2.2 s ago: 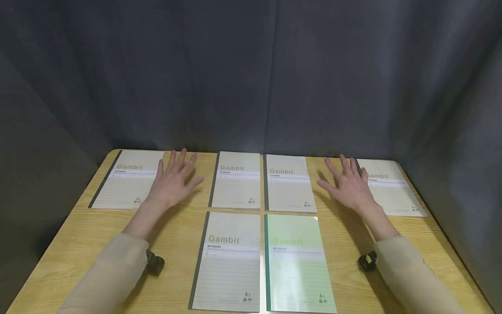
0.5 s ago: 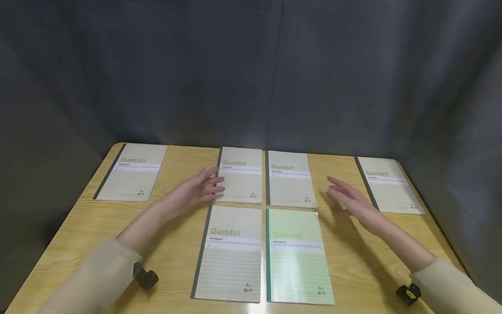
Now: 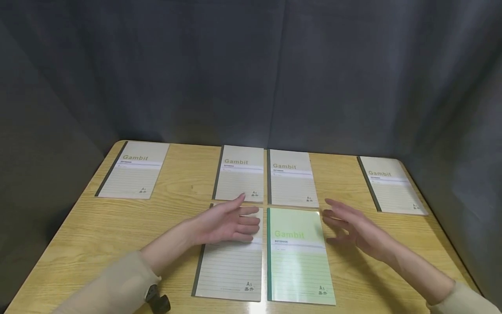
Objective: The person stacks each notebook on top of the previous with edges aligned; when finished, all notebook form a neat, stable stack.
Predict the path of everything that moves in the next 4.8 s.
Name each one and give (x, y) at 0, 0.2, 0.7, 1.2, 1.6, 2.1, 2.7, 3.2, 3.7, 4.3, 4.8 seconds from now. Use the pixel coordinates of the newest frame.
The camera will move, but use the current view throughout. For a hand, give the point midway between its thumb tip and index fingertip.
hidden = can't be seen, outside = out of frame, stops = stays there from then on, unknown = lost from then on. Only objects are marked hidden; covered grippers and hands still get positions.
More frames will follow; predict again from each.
green Gambit notebook: (299, 253) (299, 253) (299, 253) (301, 253) (298, 246) (288, 214) (275, 172) (244, 168) (241, 169) stops
left hand: (253, 200) (257, 204) (261, 204) (268, 209) (276, 211) (263, 190) (249, 160) (225, 157) stops
right hand: (326, 202) (325, 208) (325, 216) (318, 222) (320, 219) (310, 195) (295, 164) (268, 163) (265, 170) (261, 165) (260, 164)

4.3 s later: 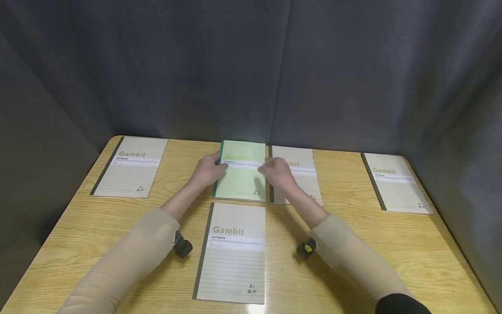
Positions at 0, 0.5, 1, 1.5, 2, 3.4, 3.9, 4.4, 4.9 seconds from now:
grey Gambit notebook: (233, 249) (233, 249) (233, 249) (233, 249) (233, 249) (237, 224) (242, 160) (242, 163) (242, 166)
left hand: (226, 156) (227, 157) (227, 157) (213, 161) (205, 201) (214, 195) (221, 152) (224, 157) (223, 159)
right hand: (263, 162) (262, 162) (263, 162) (279, 167) (283, 206) (269, 206) (268, 157) stops

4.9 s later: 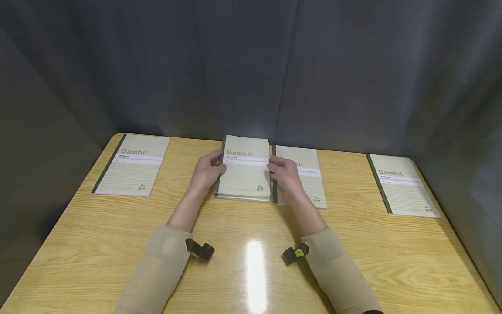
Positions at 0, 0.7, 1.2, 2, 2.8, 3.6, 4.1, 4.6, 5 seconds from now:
grey Gambit notebook: (302, 176) (302, 176) (302, 176) (302, 176) (302, 176) (302, 176) (309, 172) (287, 152) (249, 156)
left hand: (226, 158) (227, 157) (228, 156) (228, 157) (259, 151) (281, 163) (280, 161) (257, 146) (226, 150)
right hand: (270, 160) (270, 160) (270, 161) (268, 163) (305, 150) (324, 162) (324, 168) (308, 152) (276, 152)

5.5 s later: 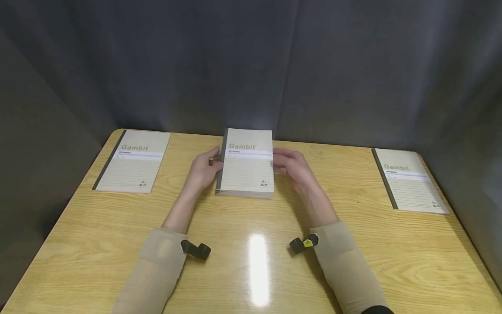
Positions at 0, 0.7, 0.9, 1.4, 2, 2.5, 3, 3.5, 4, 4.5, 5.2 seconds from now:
grey Gambit notebook: (247, 160) (249, 160) (249, 160) (249, 161) (249, 161) (260, 165) stops
grey Gambit notebook: (408, 180) (408, 180) (408, 180) (408, 180) (408, 180) (408, 180) (408, 180) (405, 179) (403, 180) (388, 183) (326, 158)
left hand: (223, 154) (226, 156) (225, 156) (223, 151) (225, 152) (228, 147) (335, 156) (368, 170) (371, 171) (363, 181) (295, 148)
right hand: (272, 153) (274, 153) (274, 153) (275, 153) (274, 155) (299, 154) (385, 158) (409, 167) (415, 171) (399, 178) (343, 148)

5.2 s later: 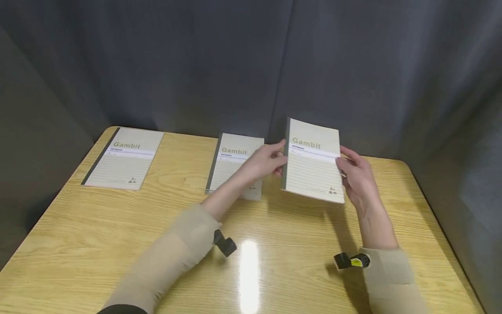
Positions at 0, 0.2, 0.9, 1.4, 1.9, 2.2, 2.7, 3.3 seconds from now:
grey Gambit notebook: (313, 160) (277, 160) (238, 164) stops
left hand: (285, 150) (251, 151) (218, 156) (216, 155) (217, 156) (216, 154) (218, 152) (191, 129)
right hand: (333, 152) (301, 152) (264, 159) (264, 157) (265, 157) (265, 157) (260, 160) (253, 136)

